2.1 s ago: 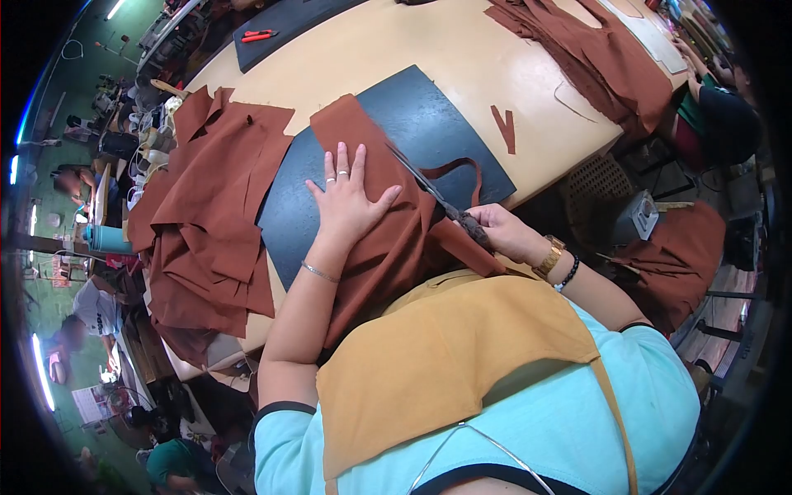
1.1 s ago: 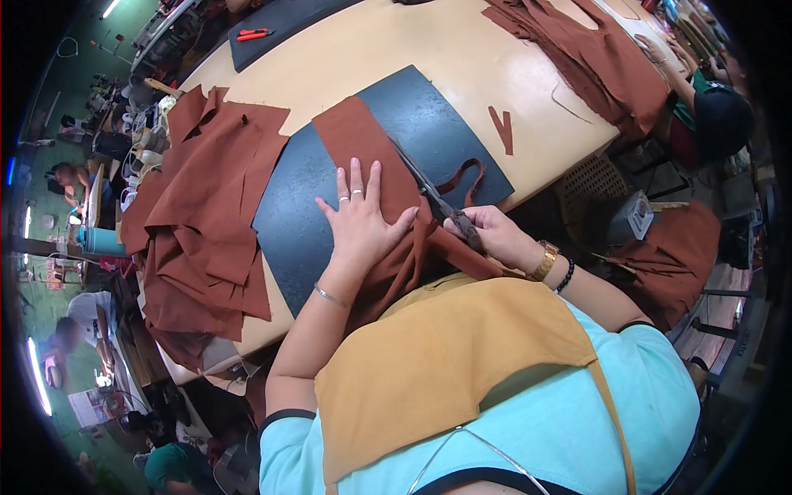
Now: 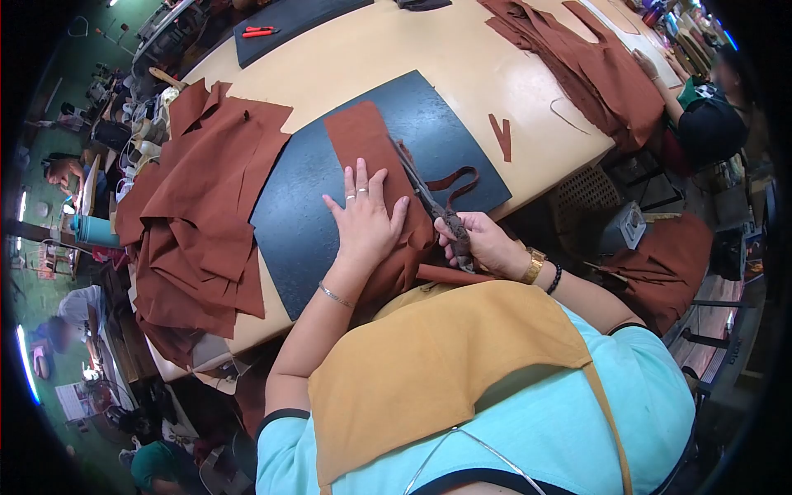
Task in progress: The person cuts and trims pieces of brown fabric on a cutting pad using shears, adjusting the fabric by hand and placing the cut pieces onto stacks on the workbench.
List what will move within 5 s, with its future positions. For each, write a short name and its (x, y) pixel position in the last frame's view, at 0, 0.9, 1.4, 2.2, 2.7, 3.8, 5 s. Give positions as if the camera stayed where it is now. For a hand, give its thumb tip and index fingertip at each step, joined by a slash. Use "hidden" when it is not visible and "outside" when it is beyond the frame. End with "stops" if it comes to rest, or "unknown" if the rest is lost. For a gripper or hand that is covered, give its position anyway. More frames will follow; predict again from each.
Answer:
large metal shears: (434, 207) (467, 169) (457, 162) (454, 155) (446, 151) (430, 139) (543, 112)
brown fabric piece with strap: (398, 254) (374, 234) (347, 261) (346, 265) hidden (345, 263) hidden
left hand: (402, 200)/(378, 173) (374, 167)/(375, 136) (360, 199)/(376, 169) (359, 199)/(377, 170) unknown
right hand: (438, 221)/(446, 240) (491, 170)/(490, 200) (476, 167)/(491, 183) (469, 158)/(486, 170) (462, 158)/(477, 167) (446, 147)/(461, 152) (366, 178)/(361, 134)

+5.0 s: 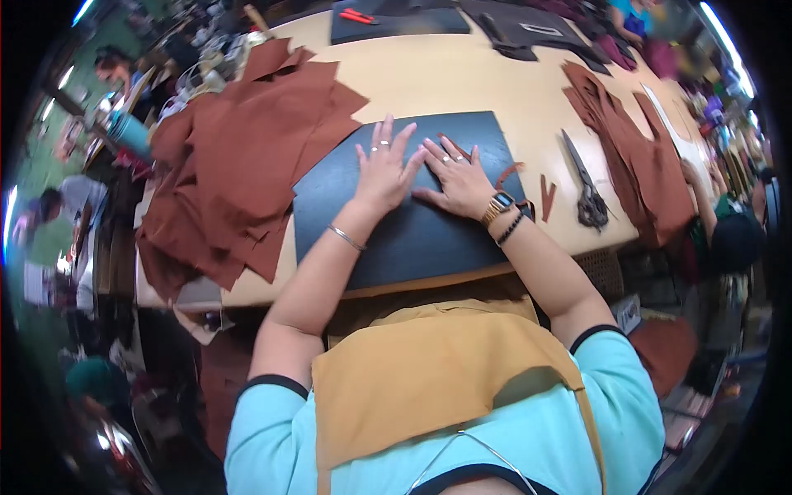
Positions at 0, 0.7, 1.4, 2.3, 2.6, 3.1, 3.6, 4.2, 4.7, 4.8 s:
U-shaped brown fabric piece: hidden hidden hidden (676, 324) (715, 247) (429, 113) (423, 98) (463, 106) (465, 126) (468, 133)
brown fabric piece: hidden hidden hidden hidden hidden (420, 200) (452, 154) (500, 179) (512, 178) (536, 178)
left hand: (418, 155)/(406, 128) (436, 171)/(430, 151) (434, 174)/(432, 156) (442, 181)/(442, 159) (439, 175)/(435, 156) (375, 145)/(376, 133) (436, 195)/(435, 171) (348, 141)/(346, 131) (433, 190)/(418, 141) (440, 209)/(437, 163)
right hand: (422, 191)/(429, 150) (535, 229)/(535, 208) (619, 354)/(631, 356) (677, 327)/(677, 335) (704, 227)/(708, 228) (418, 262)/(417, 249) (439, 187)/(455, 160) (538, 154)/(528, 142) (528, 161)/(521, 155) (561, 164)/(554, 154)

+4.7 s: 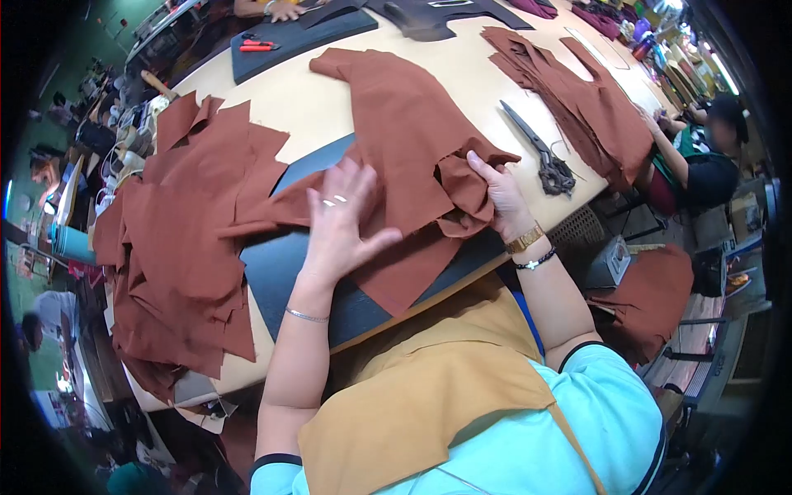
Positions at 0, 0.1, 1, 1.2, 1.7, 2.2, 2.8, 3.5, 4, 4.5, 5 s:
large metal shears: (542, 152) (542, 152) (542, 152) (542, 152) (542, 152) (542, 152) (542, 152) (541, 149) (550, 165) (509, 279) (500, 267)
U-shaped brown fabric piece: (396, 142) (402, 147) (412, 167) (414, 166) (279, 153) (320, 307) (344, 275) (252, 204) (260, 242) stops
brown fabric piece: (468, 192) (505, 184) (714, 271) (678, 296) (671, 299) stops
left hand: (382, 219)/(350, 170) (396, 234)/(378, 185) (368, 218)/(368, 197) (368, 218)/(369, 195) (205, 180)/(233, 149) (233, 386)/(202, 360) (247, 217)/(240, 216) (283, 231)/(269, 210) (429, 226)/(430, 210) (424, 230)/(426, 216) (432, 255)/(430, 230)
right hand: (477, 152)/(466, 146) (513, 145)/(503, 135) (687, 269)/(688, 268) (631, 305)/(651, 300) (587, 193)/(593, 171) (412, 239)/(408, 199) (490, 205)/(494, 193) (542, 170)/(547, 160) (563, 186)/(566, 183) (540, 302)/(532, 312) (513, 292)/(512, 296)

